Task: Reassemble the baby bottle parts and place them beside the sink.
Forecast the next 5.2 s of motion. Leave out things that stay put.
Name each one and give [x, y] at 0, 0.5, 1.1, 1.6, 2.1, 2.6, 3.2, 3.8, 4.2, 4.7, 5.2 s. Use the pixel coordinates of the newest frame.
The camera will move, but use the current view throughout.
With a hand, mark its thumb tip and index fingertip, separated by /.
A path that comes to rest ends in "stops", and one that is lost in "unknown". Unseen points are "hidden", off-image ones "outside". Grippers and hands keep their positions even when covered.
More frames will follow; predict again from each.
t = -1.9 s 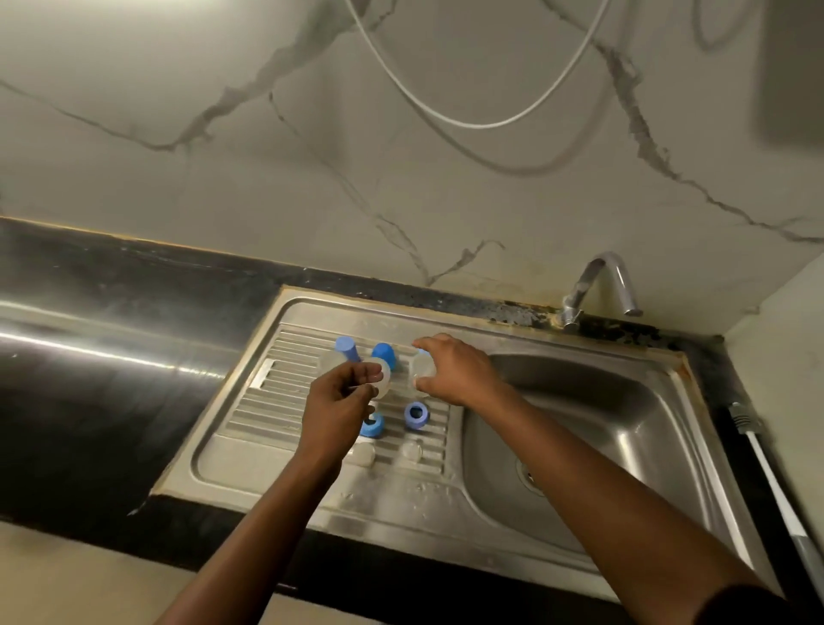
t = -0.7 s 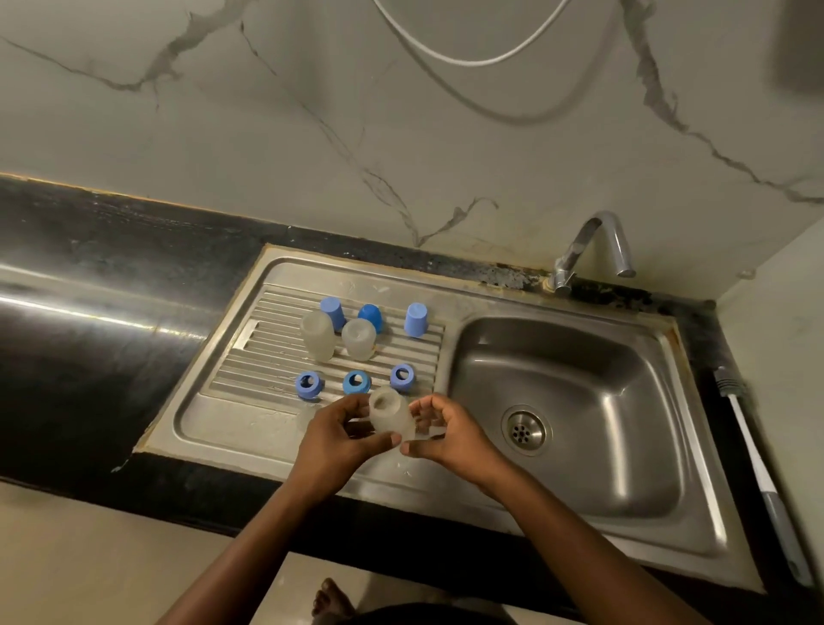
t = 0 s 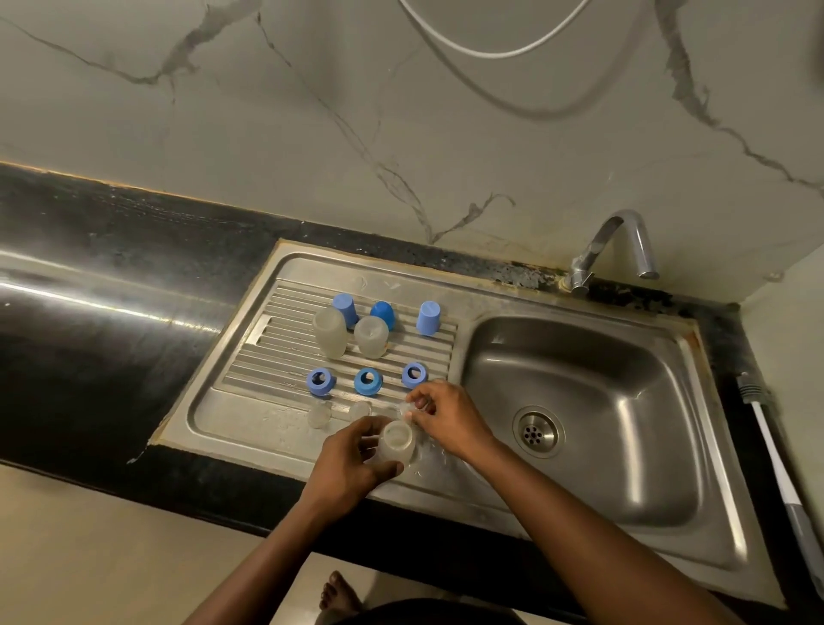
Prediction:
clear baby bottle: [395, 443] [399, 442] [399, 442] [399, 442] [399, 442] [399, 442] [399, 442] [399, 442] [399, 442] [388, 450] [381, 455]
clear silicone nipple: [408, 411] [451, 389] [486, 385] [464, 350] [454, 355] [454, 345] [448, 349] [448, 348] [433, 381] [421, 420] [396, 434]
periwinkle screw ring: [415, 375] [415, 375] [427, 375] [442, 353] [448, 357] [451, 346] [449, 348] [451, 347] [431, 378] [405, 422] [395, 437]
left hand: [402, 466]/[394, 423] [374, 402]/[388, 368] [429, 380]/[434, 364] [431, 342]/[447, 346] [436, 345]/[452, 349] [431, 357]/[451, 357] [428, 364]/[440, 361] [420, 357]/[436, 358] [373, 384]/[385, 394] [383, 468]/[381, 422] [402, 454]/[390, 422]
right hand: [407, 414]/[407, 400] [460, 380]/[454, 375] [488, 385]/[483, 383] [469, 347]/[466, 344] [452, 349]/[459, 331] [445, 363]/[451, 325] [443, 364]/[446, 326] [442, 359]/[450, 324] [428, 401]/[434, 357] [406, 442]/[389, 403] [396, 448]/[385, 430]

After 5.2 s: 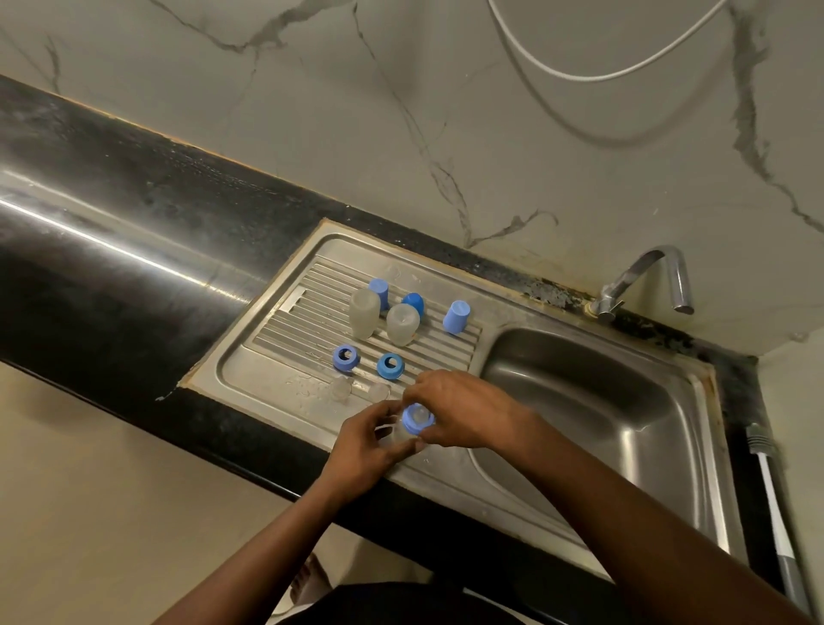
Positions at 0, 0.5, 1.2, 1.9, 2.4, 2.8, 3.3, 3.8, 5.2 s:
periwinkle bottle cap: [457, 316] [457, 316] [457, 316] [457, 316] [457, 316] [457, 316] [457, 316] [457, 316] [425, 406]
right hand: [417, 429]/[409, 410] [388, 413]/[435, 415] [397, 415]/[426, 414] [399, 430]/[423, 413] [403, 419]/[433, 418] [418, 424]/[411, 412] [414, 425]/[411, 407] [426, 353]/[436, 325] [426, 410]/[408, 384]

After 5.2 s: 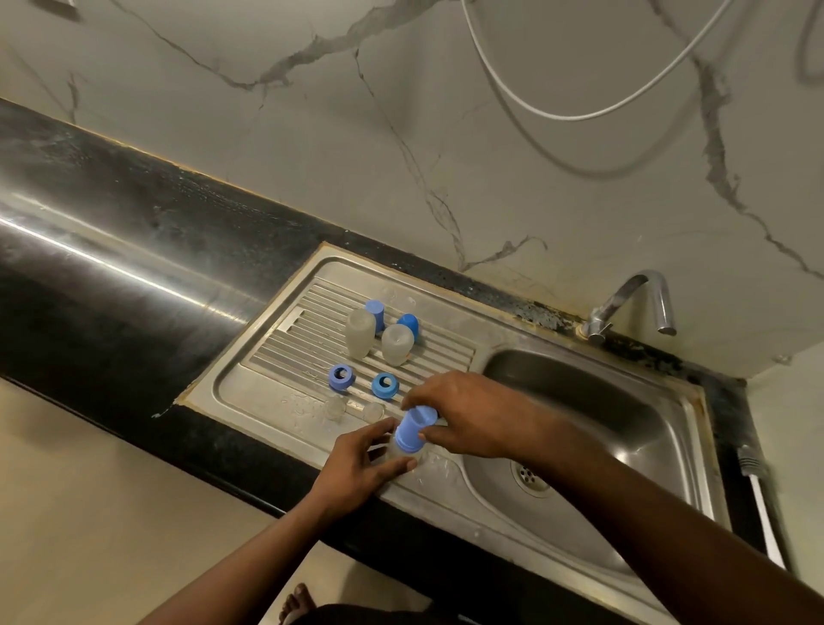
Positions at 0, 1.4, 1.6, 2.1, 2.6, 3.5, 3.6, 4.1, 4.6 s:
clear baby bottle: [398, 451] [461, 345] [474, 317] stops
periwinkle screw ring: [407, 439] [471, 328] [483, 301] stops
periwinkle bottle cap: [417, 423] [480, 310] [492, 285] [488, 285] [484, 281] [491, 283] stops
clear baby bottle: [397, 344] [397, 344] [397, 344] [397, 344] [397, 344] [404, 328] [412, 333] [418, 403] [411, 440]
left hand: [412, 455]/[405, 422] [426, 412]/[414, 386] [423, 402]/[416, 390] [422, 390]/[417, 380] [408, 389]/[405, 379] [365, 394]/[364, 389] [371, 380]/[375, 385] [414, 401]/[408, 398] [414, 461]/[403, 428]
right hand: [418, 426]/[401, 401] [479, 323]/[479, 298] [492, 292]/[494, 278] [488, 290]/[491, 275] [464, 277]/[473, 253] [397, 333]/[402, 306] [403, 329]/[412, 300] [416, 437]/[433, 399] [420, 463]/[427, 438]

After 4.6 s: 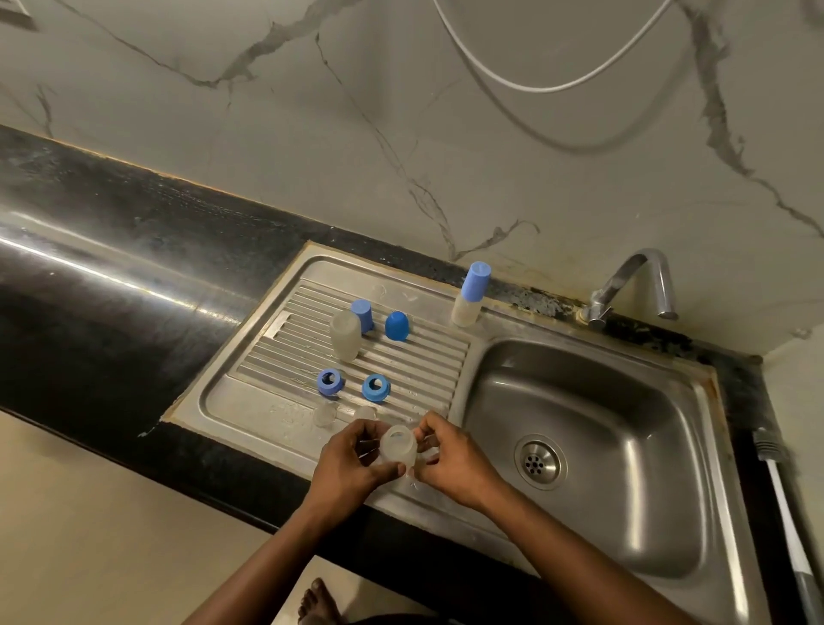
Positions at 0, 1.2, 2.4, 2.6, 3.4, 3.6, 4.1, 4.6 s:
clear silicone nipple: [366, 415] [396, 391] [432, 365] [426, 366] [433, 360] [436, 358] stops
bright blue screw ring: [376, 387] [376, 387] [414, 367] [417, 369] [429, 361] [432, 360] [438, 360] [439, 357]
left hand: [403, 468]/[391, 434] [368, 405]/[366, 376] [401, 360]/[417, 360] [404, 361]/[423, 360] [413, 356]/[426, 361] [414, 361]/[428, 365] [415, 362]/[429, 368] [422, 352]/[437, 363]
right hand: [411, 470]/[417, 443] [394, 392]/[394, 385] [441, 360]/[435, 356] [432, 362]/[427, 355] [423, 375]/[431, 334] [426, 374]/[431, 332] [430, 375]/[439, 330] [430, 371]/[440, 327]

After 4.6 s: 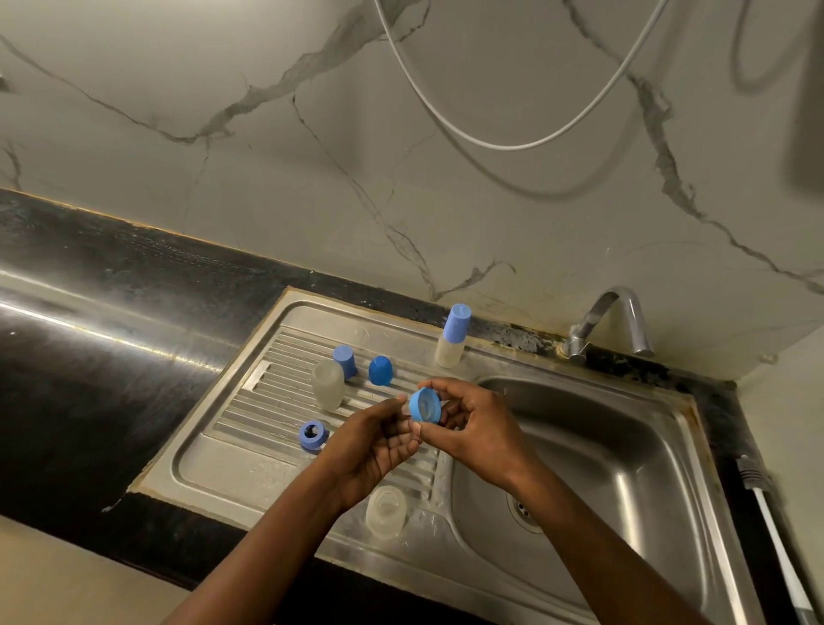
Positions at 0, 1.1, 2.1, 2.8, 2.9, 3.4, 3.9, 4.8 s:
bright blue screw ring: [425, 406] [424, 408] [424, 423] [406, 413] [406, 412] [413, 403] [428, 401] [431, 411]
left hand: [407, 403]/[423, 414] [401, 404]/[413, 407] [402, 399]/[418, 407] [402, 421]/[402, 403] [401, 420]/[398, 400] [391, 404]/[410, 393] [409, 408]/[422, 399] [411, 412]/[422, 418]
right hand: [416, 424]/[424, 378] [408, 418]/[418, 394] [403, 440]/[409, 393] [425, 404]/[436, 393] [424, 416]/[433, 393] [413, 422]/[416, 375] [416, 422]/[424, 372] [414, 430]/[422, 396]

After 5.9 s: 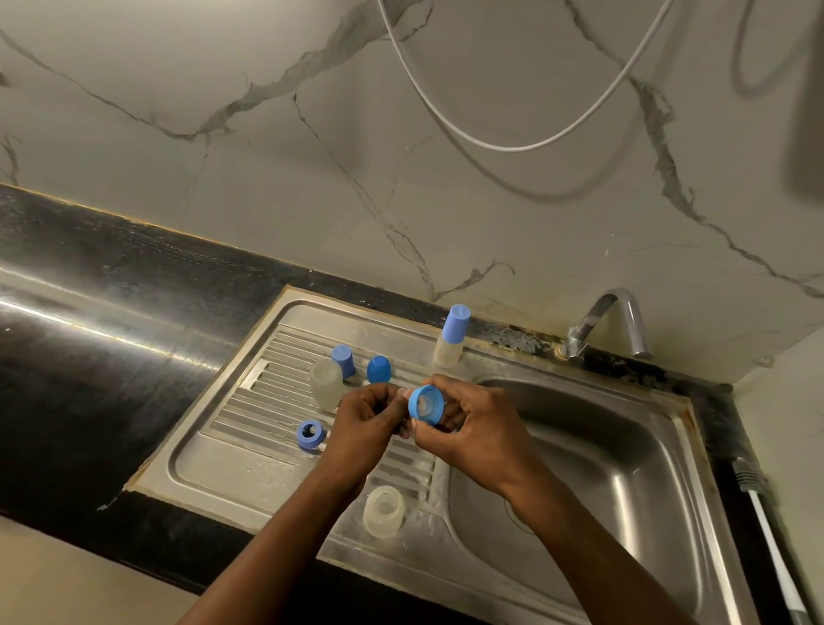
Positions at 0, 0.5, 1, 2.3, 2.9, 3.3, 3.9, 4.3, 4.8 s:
clear baby bottle: [384, 512] [384, 512] [384, 512] [384, 512] [379, 515] [376, 514] [368, 524] stops
clear silicone nipple: [426, 406] [418, 402] [417, 409] [415, 443] [419, 488] [411, 492] [387, 499] stops
bright blue screw ring: [426, 405] [418, 401] [417, 408] [416, 440] [404, 487] [396, 497] [379, 504] stops
left hand: [405, 390]/[414, 412] [411, 399]/[432, 404] [404, 393]/[417, 403] [355, 462]/[362, 470] [385, 536]/[378, 479] [391, 523]/[383, 484] [388, 520]/[381, 485] stops
right hand: [410, 421]/[419, 383] [400, 413]/[407, 386] [395, 422]/[404, 392] [411, 464]/[421, 423] [401, 509]/[393, 455] [403, 511]/[384, 471] [375, 515]/[384, 484] [365, 529]/[372, 484] [360, 517]/[390, 485]

